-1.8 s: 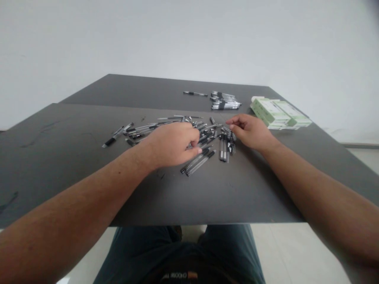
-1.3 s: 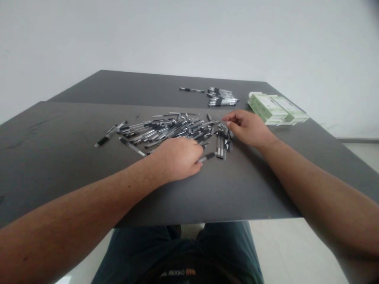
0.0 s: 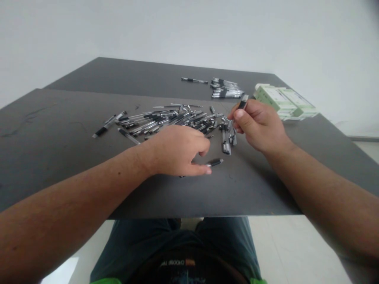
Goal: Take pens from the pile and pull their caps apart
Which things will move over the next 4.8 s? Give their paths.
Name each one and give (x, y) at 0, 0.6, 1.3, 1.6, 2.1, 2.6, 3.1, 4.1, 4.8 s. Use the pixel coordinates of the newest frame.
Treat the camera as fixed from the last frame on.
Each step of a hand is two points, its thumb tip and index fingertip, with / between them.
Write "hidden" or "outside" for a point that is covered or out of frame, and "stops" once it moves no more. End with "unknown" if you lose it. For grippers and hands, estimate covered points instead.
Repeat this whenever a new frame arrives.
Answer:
clear pen barrel with black grip: (240, 106) (223, 124) (255, 103) (249, 113) (251, 109) (245, 112) stops
clear pen with black grip: (212, 164) (212, 152) (242, 105) (235, 118) (235, 119) (235, 119) hidden hidden hidden
thin pen ink refill: hidden hidden (205, 138) (205, 138) (205, 138) (206, 140) (206, 147) (211, 163) (213, 148)
left hand: (206, 167)/(198, 157) (198, 148)/(195, 150) (197, 128)/(195, 127) (193, 130)/(192, 132) (193, 141)/(191, 142) (194, 145)/(193, 145) (195, 148)/(191, 150) (200, 159)/(198, 161) (204, 149)/(211, 151)
right hand: (233, 110)/(228, 120) (218, 128)/(220, 133) (246, 113)/(248, 115) (243, 123)/(246, 124) (244, 117)/(244, 119) (238, 118)/(237, 119) (236, 120)/(236, 122) (235, 121)/(235, 123) (234, 116)/(228, 118)

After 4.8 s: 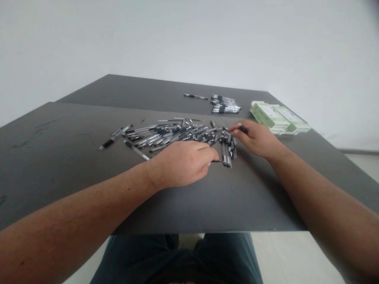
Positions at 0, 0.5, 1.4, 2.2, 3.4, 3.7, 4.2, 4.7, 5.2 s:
clear pen barrel with black grip: (243, 129) (242, 130) (240, 133) (237, 138) (226, 138) (228, 142) (229, 144) stops
thin pen ink refill: (216, 162) (216, 163) (215, 160) (214, 159) (200, 133) (195, 126) (198, 125) stops
left hand: (207, 162)/(213, 164) (211, 164)/(210, 164) (209, 162)/(209, 162) (209, 161)/(208, 161) (196, 129)/(192, 127) (188, 121)/(181, 118) (189, 121)/(180, 117) (191, 122)/(183, 119) (192, 123)/(193, 125)
right hand: (233, 131)/(228, 132) (232, 131)/(226, 131) (230, 134)/(224, 134) (227, 139)/(220, 140) (226, 141)/(222, 143) (224, 144)/(220, 146) stops

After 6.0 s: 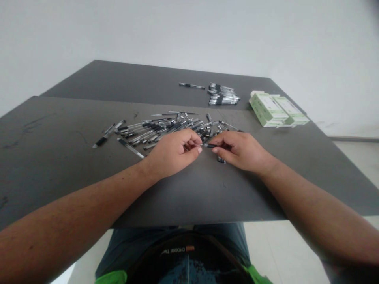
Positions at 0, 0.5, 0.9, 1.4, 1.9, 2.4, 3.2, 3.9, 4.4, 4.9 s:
clear pen barrel with black grip: (214, 147) (214, 149) (214, 149) (214, 149) (214, 149) (215, 140) (223, 127) stops
left hand: (199, 149)/(199, 147) (195, 150)/(197, 151) (195, 150)/(197, 151) (196, 150)/(197, 151) (195, 150)/(197, 151) (193, 143)/(196, 138) (175, 118)/(178, 114) (170, 119)/(173, 117) (173, 116)/(174, 116) (172, 117)/(174, 116)
right hand: (215, 149)/(211, 147) (212, 151)/(207, 150) (213, 151)/(207, 150) (212, 152)/(208, 150) (214, 153)/(211, 150) (217, 144)/(215, 143) (220, 132)/(223, 132) stops

